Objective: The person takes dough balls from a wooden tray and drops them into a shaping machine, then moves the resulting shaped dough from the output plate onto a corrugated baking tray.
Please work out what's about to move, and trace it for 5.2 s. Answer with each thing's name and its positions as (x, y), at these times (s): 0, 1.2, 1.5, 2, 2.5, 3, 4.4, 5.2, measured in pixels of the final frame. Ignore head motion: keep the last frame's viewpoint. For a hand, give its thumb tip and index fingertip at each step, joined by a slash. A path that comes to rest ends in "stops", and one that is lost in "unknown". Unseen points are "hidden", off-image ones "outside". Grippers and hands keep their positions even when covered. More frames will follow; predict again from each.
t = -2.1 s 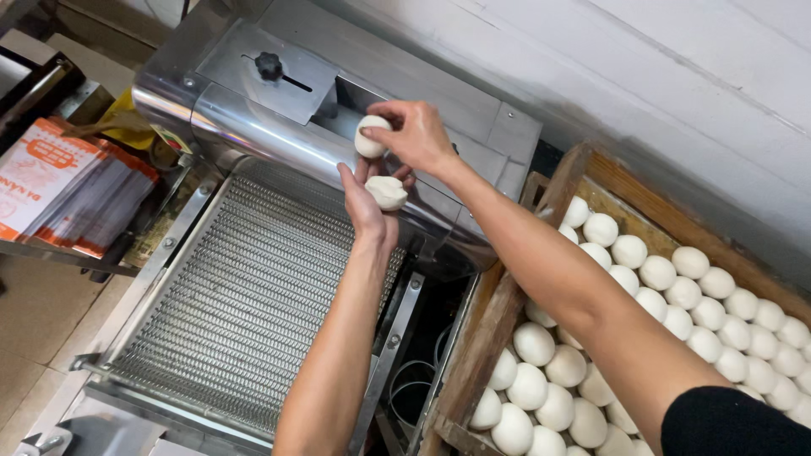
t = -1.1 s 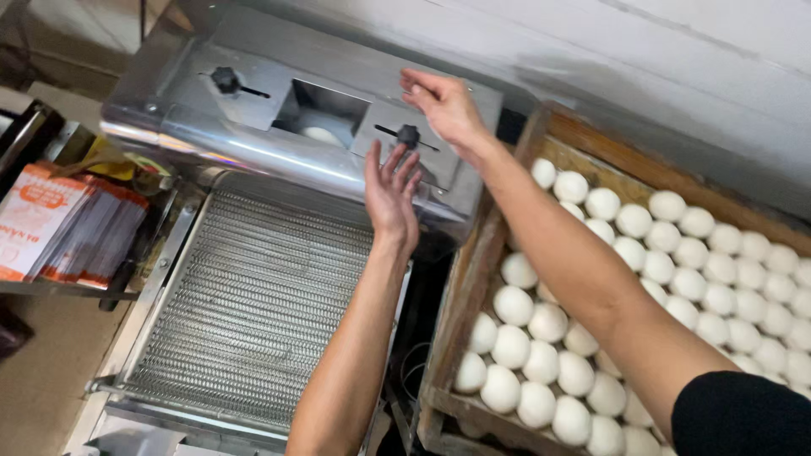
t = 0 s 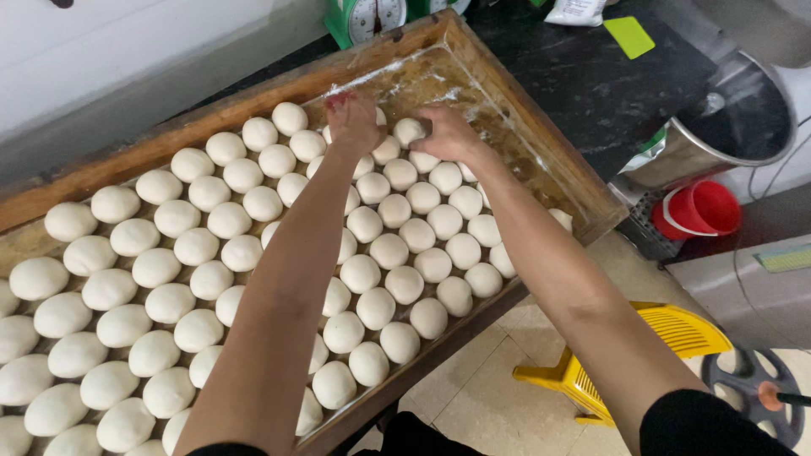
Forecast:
round dough ball: (409, 130) (53, 197) outside outside hidden hidden hidden hidden
round dough ball: (376, 118) outside outside outside outside hidden hidden hidden
left hand: (383, 127)/(359, 90) outside outside outside outside outside outside outside
right hand: (414, 147)/(412, 113) (53, 170)/(48, 172) outside outside outside outside outside outside

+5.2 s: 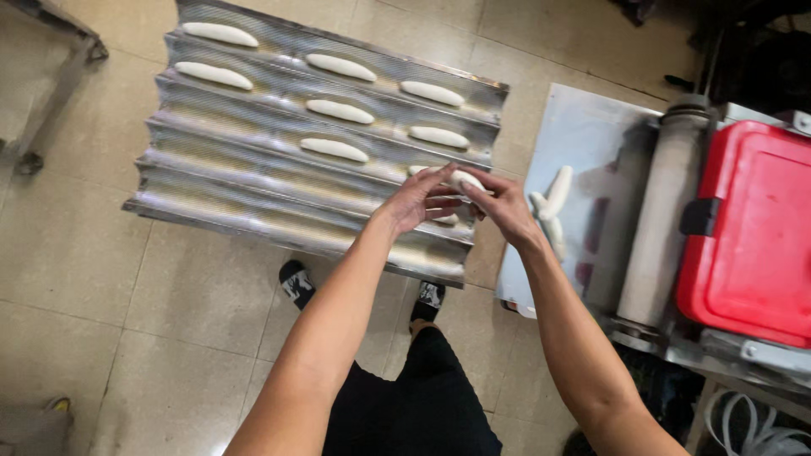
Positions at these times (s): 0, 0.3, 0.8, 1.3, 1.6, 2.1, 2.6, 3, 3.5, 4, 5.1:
shaped dough log: (470, 184) (321, 152) (245, 124) (215, 96) stops
shaped dough log: hidden hidden hidden hidden (578, 136) (590, 126) (374, 163) (335, 130) stops
shaped dough log: hidden hidden hidden hidden hidden hidden (608, 149) (608, 149) (544, 109) (446, 193) (451, 178)
shaped dough log: hidden hidden hidden hidden hidden hidden (544, 92) (544, 92) (544, 92) (544, 92) (575, 96)
left hand: (448, 170)/(450, 177) (318, 145)/(324, 153) (231, 122)/(222, 124) (359, 117)/(366, 125) (476, 145)/(481, 153) (499, 154)/(499, 160) (352, 160)/(355, 168) (287, 167)/(274, 166) (418, 150)/(418, 150) (422, 204)/(417, 210) (443, 171)/(439, 177)
right hand: (463, 185)/(459, 167) (335, 166)/(339, 153) (296, 146)/(301, 136) (440, 157)/(439, 147) (568, 181)/(567, 176) (570, 133)/(586, 122) (381, 180)/(384, 165) (479, 147)/(481, 141) (532, 127)/(552, 125) (449, 212)/(447, 203) (545, 126)/(563, 122)

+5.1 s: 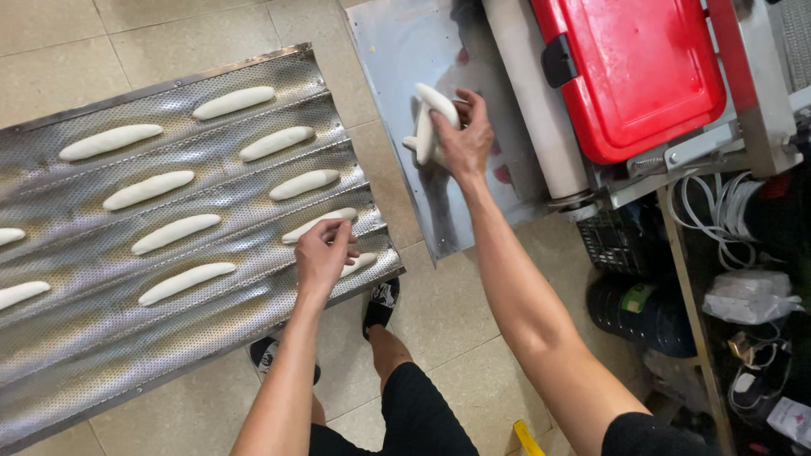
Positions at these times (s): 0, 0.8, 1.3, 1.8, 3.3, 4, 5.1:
shaped dough log: (437, 104) (206, 314) (170, 381) stops
shaped dough log: (423, 134) (423, 134) (425, 134) (364, 178) outside stops
shaped dough log: (413, 143) (413, 143) (413, 143) (413, 143) (428, 156) (251, 359) (285, 351)
left hand: (348, 223)/(349, 224) (234, 273)/(229, 273) (251, 250)/(253, 248) (343, 206)/(341, 189) (282, 226)/(263, 206) (282, 281)/(294, 273) (123, 410)/(135, 391)
right hand: (434, 113)/(453, 95) (282, 274)/(275, 256) (442, 121)/(468, 113) (409, 166)/(402, 138) (455, 153)/(464, 127) (313, 310)/(303, 283) (211, 307)/(205, 295)

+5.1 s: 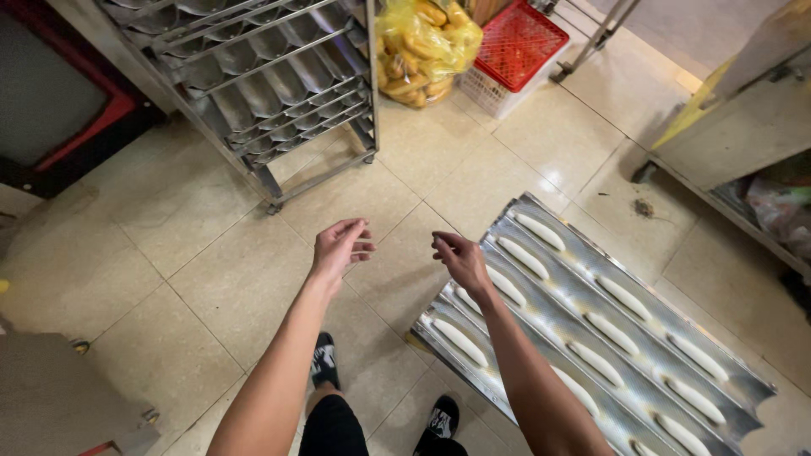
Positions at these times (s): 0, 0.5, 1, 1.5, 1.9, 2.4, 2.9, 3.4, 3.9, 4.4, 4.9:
corrugated metal baking tray: hidden hidden (313, 145) (351, 181) (337, 172) (326, 160) (351, 155) (337, 164) (391, 9) (458, 45) (477, 158)
left hand: (360, 223)/(367, 223) (295, 166)/(308, 169) (268, 169)/(277, 174) (253, 202)/(252, 217) (247, 197)/(246, 210) (237, 163)/(229, 177) (277, 156)/(274, 158) (306, 135)/(294, 115) outside (376, 58)/(365, 75) (399, 183)/(390, 188)
right hand: (438, 241)/(435, 233) (352, 142)/(350, 144) (339, 123)/(331, 127) (419, 276)/(413, 274) (413, 297)/(409, 299) (386, 297)/(378, 301) (386, 294)/(376, 298) (341, 326)/(315, 331) (386, 205)/(379, 182) (549, 285)/(529, 302) (609, 290)/(592, 303)

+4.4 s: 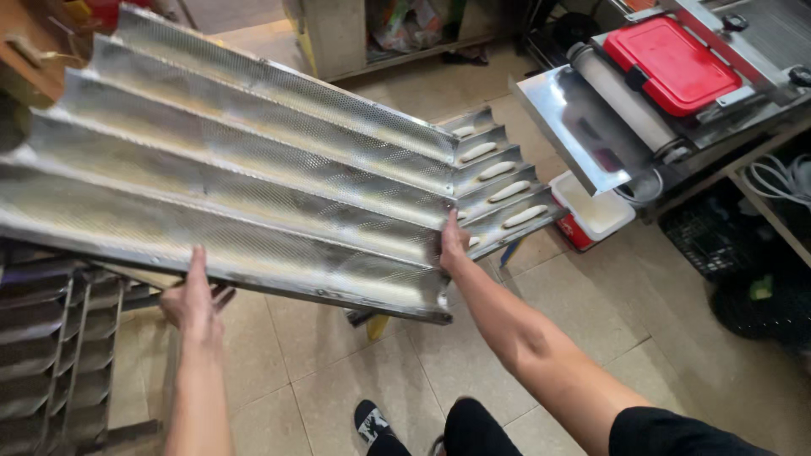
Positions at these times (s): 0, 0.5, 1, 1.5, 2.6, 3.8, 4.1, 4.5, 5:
corrugated metal baking tray: (247, 177) (329, 211) (335, 222) (349, 233) hidden hidden hidden hidden hidden
left hand: (202, 253)/(209, 272) (304, 290)/(301, 301) (326, 313)/(325, 326) (434, 208)/(441, 217) outside outside outside outside outside
right hand: (453, 210)/(454, 231) (468, 173)/(469, 188) (458, 177)/(458, 190) (471, 171)/(477, 158) outside outside outside outside outside

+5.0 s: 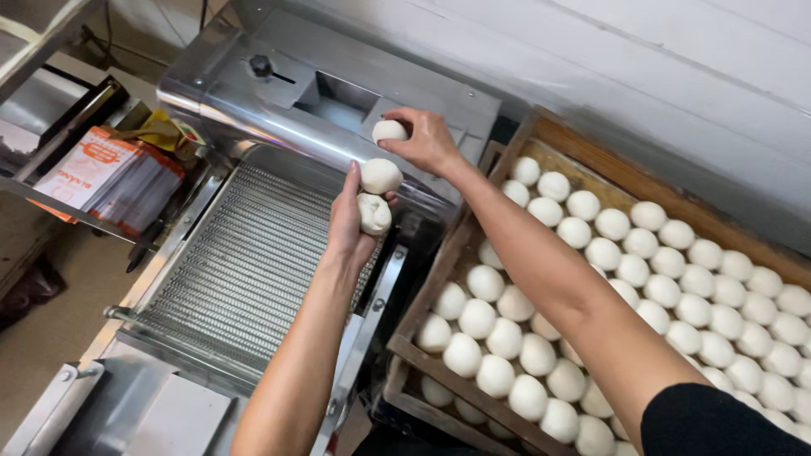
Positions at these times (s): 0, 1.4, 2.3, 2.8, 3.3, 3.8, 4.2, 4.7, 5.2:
round dough ball: (373, 213) (346, 104) hidden hidden hidden hidden hidden hidden hidden
round dough ball: hidden hidden outside outside (661, 176) (334, 91) (308, 110) hidden hidden
round dough ball: hidden hidden (636, 206) (643, 209) (636, 158) (328, 146) (335, 109) (318, 106) hidden
round dough ball: (648, 215) (648, 215) hidden hidden (604, 172) (326, 179) (340, 147) (339, 120) (319, 109)
left hand: (353, 163)/(380, 166) (336, 142)/(361, 137) (638, 216)/(632, 183) (679, 208)/(639, 190) (650, 164)/(623, 148) (304, 140)/(329, 142) (309, 117)/(334, 112) (307, 119)/(332, 106) (265, 175)/(287, 158)
right hand: (382, 143)/(386, 117) (340, 90)/(352, 66) outside outside (685, 170)/(663, 165) (330, 99)/(337, 79) (325, 117)/(332, 97) (335, 116)/(337, 98) (357, 82)/(357, 66)

